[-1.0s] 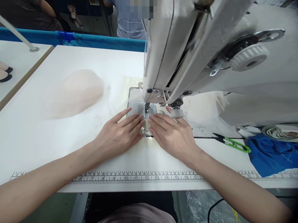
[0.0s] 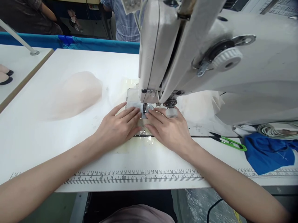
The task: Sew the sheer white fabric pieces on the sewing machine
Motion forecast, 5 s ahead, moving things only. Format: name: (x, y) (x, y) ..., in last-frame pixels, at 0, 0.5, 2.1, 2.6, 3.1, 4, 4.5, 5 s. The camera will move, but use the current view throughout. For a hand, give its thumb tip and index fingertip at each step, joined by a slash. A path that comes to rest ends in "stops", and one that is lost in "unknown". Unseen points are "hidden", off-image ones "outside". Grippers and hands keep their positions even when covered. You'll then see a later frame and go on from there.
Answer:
sheer white fabric piece: (142, 110) (134, 111) (76, 97) stops
sheer white fabric piece: hidden hidden hidden hidden (201, 111) (203, 191) (163, 183) (161, 188)
left hand: (142, 125)/(143, 114) (121, 116)/(124, 119) (56, 75)/(57, 72) unknown
right hand: (147, 122)/(147, 114) (149, 127)/(140, 116) (104, 95)/(100, 87) (204, 129)/(195, 121) (205, 117)/(194, 117) (175, 176)/(207, 174) (132, 175)/(170, 171) (129, 181)/(171, 167)

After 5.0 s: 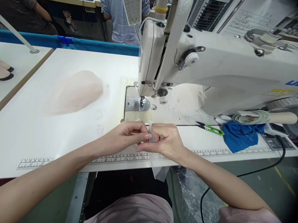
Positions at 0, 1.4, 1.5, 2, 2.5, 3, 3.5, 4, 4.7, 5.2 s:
sheer white fabric piece: (157, 154) (132, 150) (132, 148) (140, 128) (140, 124) stops
left hand: (154, 136)/(146, 145) (138, 127)/(131, 132) (142, 130)/(134, 127) (138, 115)/(138, 116) (137, 116)/(140, 117) (138, 115)/(141, 115) (138, 113)/(139, 116) (137, 115)/(141, 115) (139, 114)/(141, 115) (139, 115)/(138, 117)
right hand: (134, 149)/(165, 142) (140, 133)/(142, 131) (139, 129)/(142, 129) (143, 117)/(144, 118) (144, 119)/(142, 115) (145, 117)/(143, 114) (145, 118)/(142, 112) (145, 116)/(143, 113) (145, 116)/(143, 114) (146, 118)/(140, 116)

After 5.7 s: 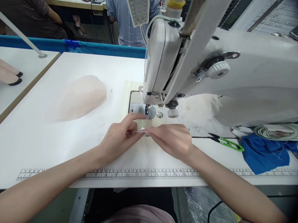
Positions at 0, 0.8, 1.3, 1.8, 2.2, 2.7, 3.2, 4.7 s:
sheer white fabric piece: (144, 138) (145, 132) (148, 131) (148, 129) (147, 129) (147, 126) (148, 124) (147, 121)
left hand: (141, 129)/(145, 119) (140, 129)/(143, 121) (140, 132)/(147, 127) (141, 127)/(152, 122) (141, 126)/(149, 121) (143, 124)/(151, 119) (144, 125)/(151, 118) (144, 123)/(139, 127)
right hand: (152, 131)/(148, 131) (148, 124)/(147, 126) (150, 119)/(149, 118) (168, 114)/(162, 110) (156, 125)/(150, 120) (157, 122)/(153, 119) (158, 122)/(153, 117) (158, 119)/(152, 117)

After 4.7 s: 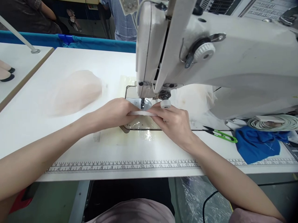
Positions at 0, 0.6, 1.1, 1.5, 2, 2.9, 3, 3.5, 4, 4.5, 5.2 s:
sheer white fabric piece: (142, 114) (143, 122) (143, 118) (143, 113) (142, 111) (143, 113) (143, 113) (143, 111) (143, 110) (143, 110) (140, 113)
left hand: (139, 116)/(135, 120) (137, 127)/(145, 121) (136, 121)/(145, 117) (135, 117)/(144, 111) (133, 107)/(140, 114) (137, 120)/(145, 117) (137, 119)/(145, 115) (137, 116)/(143, 113) (138, 114)/(143, 109) (138, 113)/(144, 108) (133, 113)/(139, 109)
right hand: (153, 112)/(147, 110) (151, 122)/(148, 127) (151, 118)/(146, 122) (152, 113)/(147, 116) (149, 110)/(147, 111) (151, 116)/(147, 119) (151, 114)/(147, 118) (151, 113)/(148, 117) (153, 111)/(149, 114) (154, 110)/(146, 111) (151, 115)/(143, 117)

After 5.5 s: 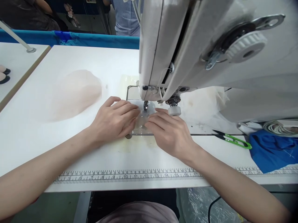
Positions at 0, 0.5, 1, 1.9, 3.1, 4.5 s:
sheer white fabric piece: (143, 118) (148, 119) (149, 121) (146, 122) (145, 120) (145, 115)
left hand: (136, 118)/(142, 113) (143, 125)/(147, 119) (146, 129)/(149, 116) (141, 135)/(144, 124) (139, 128)/(145, 119) (139, 125)/(146, 119)
right hand: (155, 122)/(146, 127) (160, 118)/(153, 114) (157, 116)/(151, 113) (143, 148)/(149, 127) (154, 123)/(149, 127) (154, 123)/(149, 126)

